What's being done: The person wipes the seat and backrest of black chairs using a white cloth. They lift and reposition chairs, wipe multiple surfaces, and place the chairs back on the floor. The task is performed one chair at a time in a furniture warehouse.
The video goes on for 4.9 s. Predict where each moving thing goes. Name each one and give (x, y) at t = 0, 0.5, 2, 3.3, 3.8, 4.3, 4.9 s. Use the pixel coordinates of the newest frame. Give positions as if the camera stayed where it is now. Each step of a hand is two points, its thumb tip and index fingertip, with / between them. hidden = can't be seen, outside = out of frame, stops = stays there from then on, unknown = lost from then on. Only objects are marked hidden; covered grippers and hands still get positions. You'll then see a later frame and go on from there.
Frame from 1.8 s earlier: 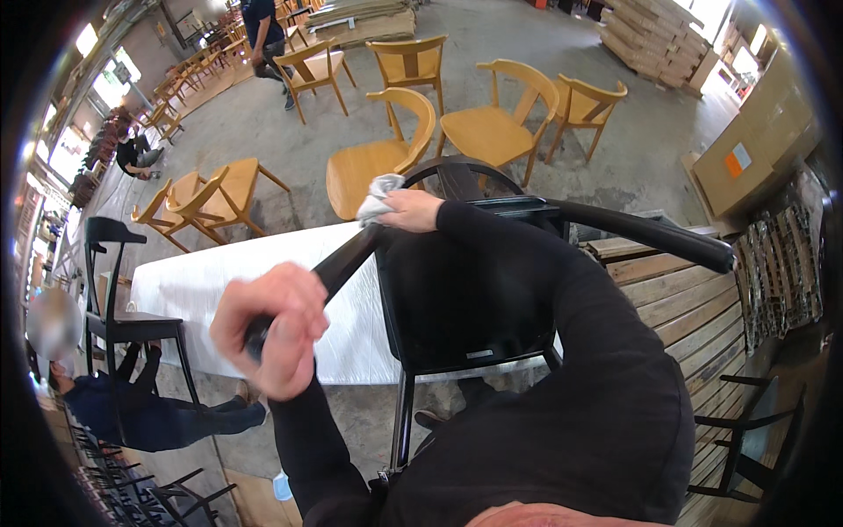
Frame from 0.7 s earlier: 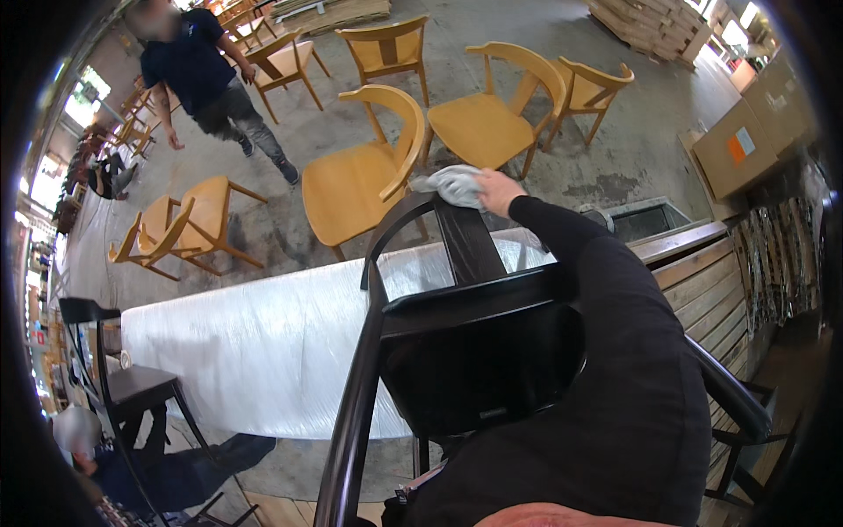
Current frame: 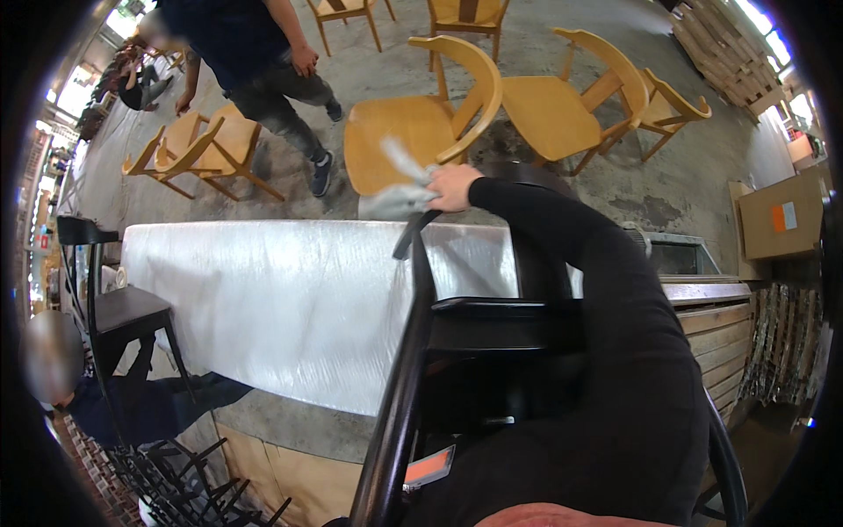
black wooden chair: (494, 356) (488, 356) (514, 364) (538, 358) (534, 355) (531, 353) (486, 466)
white cloth: (399, 192) (417, 193) (427, 199) (557, 189) (604, 246) (598, 248) (325, 113)
right hand: (431, 208)/(435, 197) (441, 191)/(444, 183) (470, 202)/(463, 183) (566, 216)/(574, 185) (603, 251)/(605, 240) (603, 263)/(606, 263) (339, 114)/(347, 96)

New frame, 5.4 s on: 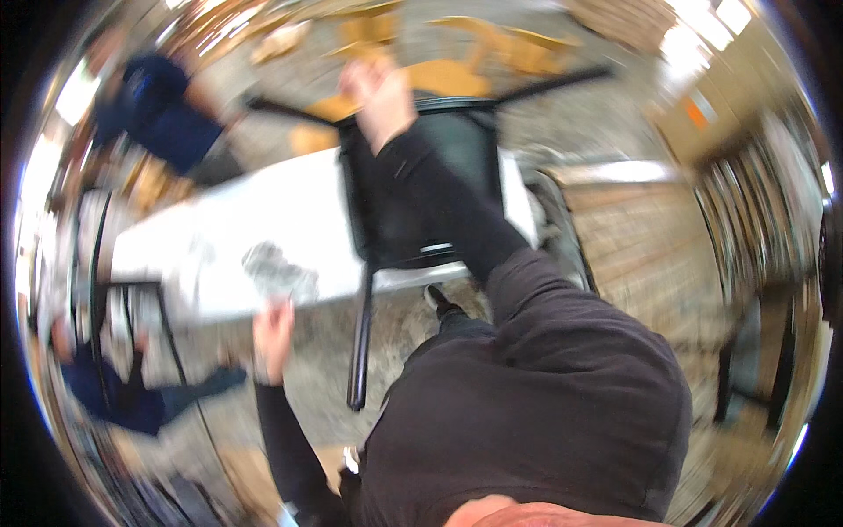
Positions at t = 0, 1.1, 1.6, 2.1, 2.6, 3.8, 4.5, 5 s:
black wooden chair: (421, 184) (451, 208) (434, 200) (434, 200) (434, 200) (452, 172) (436, 179) (439, 179)
left hand: (294, 307)/(293, 303) (340, 316)/(364, 331) (400, 390)/(387, 400) (352, 403)/(352, 405) (286, 324)/(290, 338) (299, 95)/(303, 100) (305, 92)/(303, 98) (374, 266)/(380, 276)
right hand: (346, 79)/(344, 90) (531, 423)/(531, 421) (485, 456)/(487, 455) (504, 445)/(506, 441) (592, 395)/(585, 391) (509, 271)/(510, 275) (510, 262)/(512, 265) (543, 242)/(542, 255)

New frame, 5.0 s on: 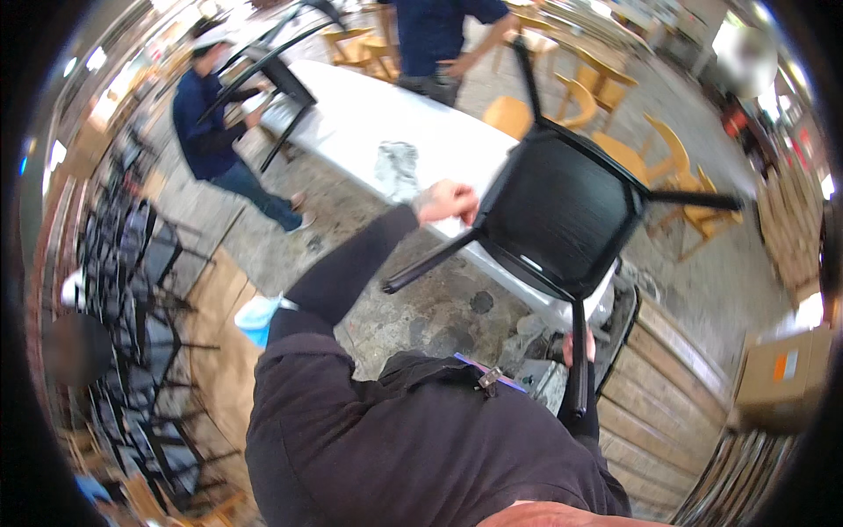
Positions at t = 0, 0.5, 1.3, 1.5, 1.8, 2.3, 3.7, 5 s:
black wooden chair: hidden (172, 447) (172, 447) (172, 447) (172, 447) (172, 447) (166, 450) (192, 435)
white cloth: (396, 170) (396, 170) (396, 170) (400, 152) (348, 125) hidden hidden hidden
left hand: (469, 199)/(466, 210) (289, 448)/(291, 457) (268, 318)/(270, 334) (255, 301)/(258, 315) (256, 339)/(260, 349) (245, 381)/(253, 385) (175, 452)/(172, 451) (157, 428)/(170, 431)
right hand: (590, 326)/(580, 334) (425, 359)/(434, 367) (408, 183)/(447, 186) (398, 162)/(430, 155) (350, 114)/(365, 107) (263, 289)/(270, 287) (163, 437)/(163, 427) (198, 393)/(204, 385)

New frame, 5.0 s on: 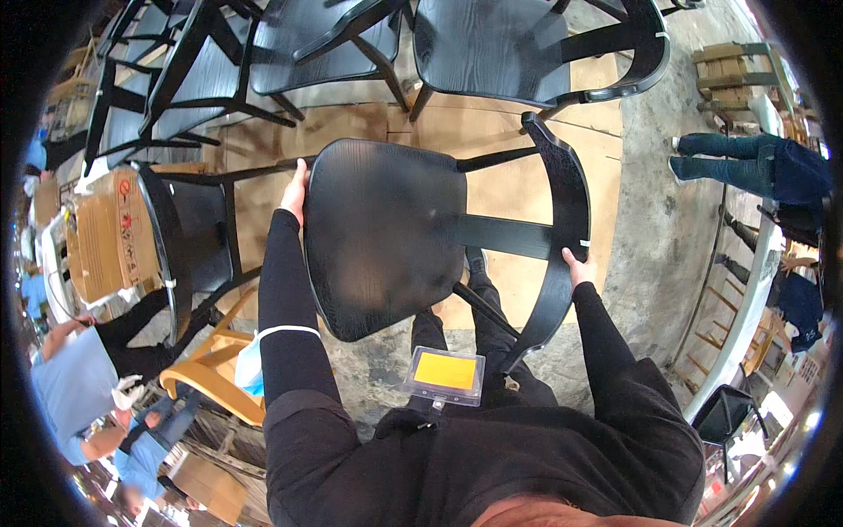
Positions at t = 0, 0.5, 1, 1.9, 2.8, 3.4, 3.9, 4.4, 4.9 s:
black wooden chair: (402, 237) (433, 263) (465, 346) (676, 471) (777, 425) (784, 405) (794, 375) (792, 360) (786, 352)
left hand: (303, 154)/(322, 172) (307, 168)/(323, 162) (248, 204)/(267, 185) unknown
right hand: (562, 246)/(574, 243) (564, 274)/(580, 270) (630, 394)/(646, 386) (663, 459)/(668, 454) (708, 457)/(712, 445) (730, 413)/(727, 414) (746, 383)/(743, 382) (752, 369)/(750, 367) (751, 361)/(749, 358)

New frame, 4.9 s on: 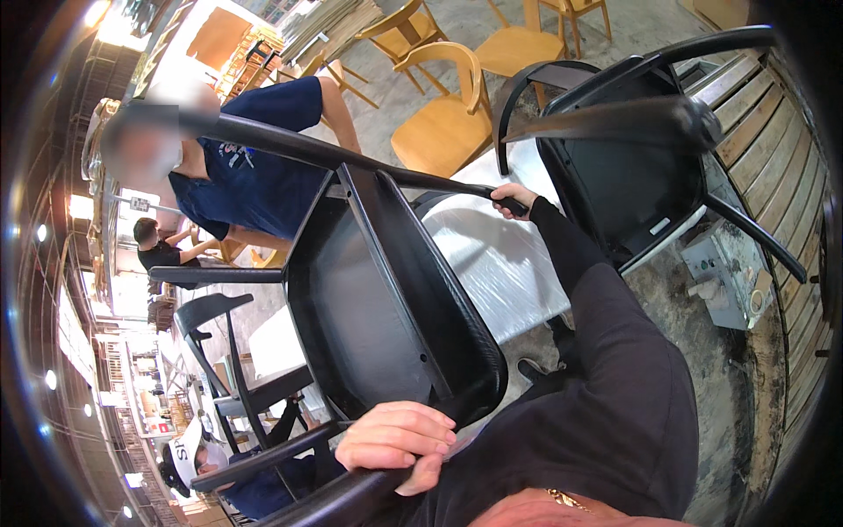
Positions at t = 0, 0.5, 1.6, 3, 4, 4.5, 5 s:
black wooden chair: (375, 303) (388, 278) (401, 392) (435, 327) (439, 322) (425, 326) (431, 297)
left hand: (445, 454)/(407, 453) (502, 348)/(485, 354) (331, 491)/(297, 485) (393, 466)/(390, 461) (399, 459)/(394, 456) (425, 449)/(403, 436) (384, 359)/(379, 357)
right hand: (488, 193)/(490, 198) (461, 198)/(465, 178) (515, 476)/(530, 479) (558, 435)/(563, 435) (562, 430)/(569, 434) (578, 414)/(580, 395) (665, 376)/(671, 358)

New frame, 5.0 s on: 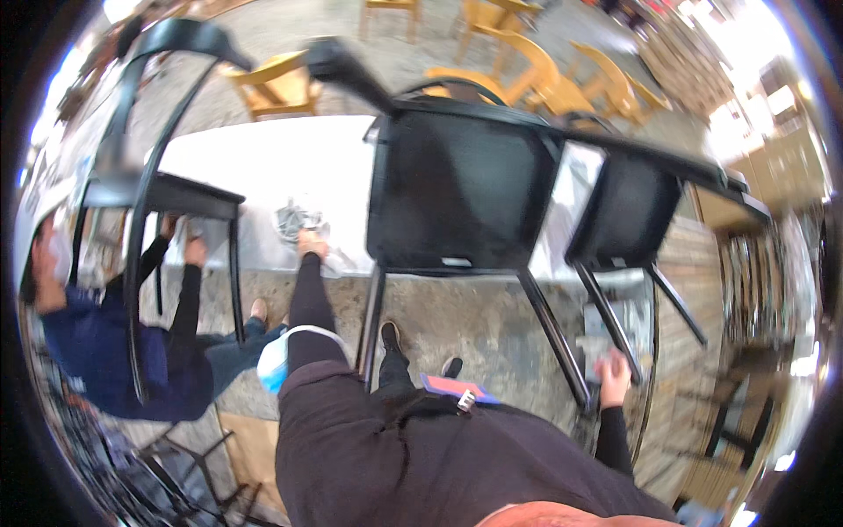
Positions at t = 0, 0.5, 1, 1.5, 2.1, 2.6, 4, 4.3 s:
black wooden chair: (461, 191) (461, 191) (455, 187) (452, 193) (453, 194) (453, 197) (441, 197) (442, 196)
white cloth: (300, 221) (615, 325) (574, 376) (560, 357) (574, 364) (521, 273) (537, 312) (558, 343)
left hand: (326, 235)/(317, 232) (558, 387)/(586, 375) (346, 375)/(364, 378) (343, 378)/(358, 380) (344, 379)/(359, 381) (348, 387)/(363, 387) (339, 386)/(352, 389) (341, 387)/(354, 389)
right hand: (604, 361)/(610, 350) (598, 337)/(591, 289) (557, 383)/(551, 351) (545, 339)/(556, 310) (559, 390)/(555, 363) (508, 273)/(518, 269) (529, 335)/(544, 300) (564, 339)/(555, 329)

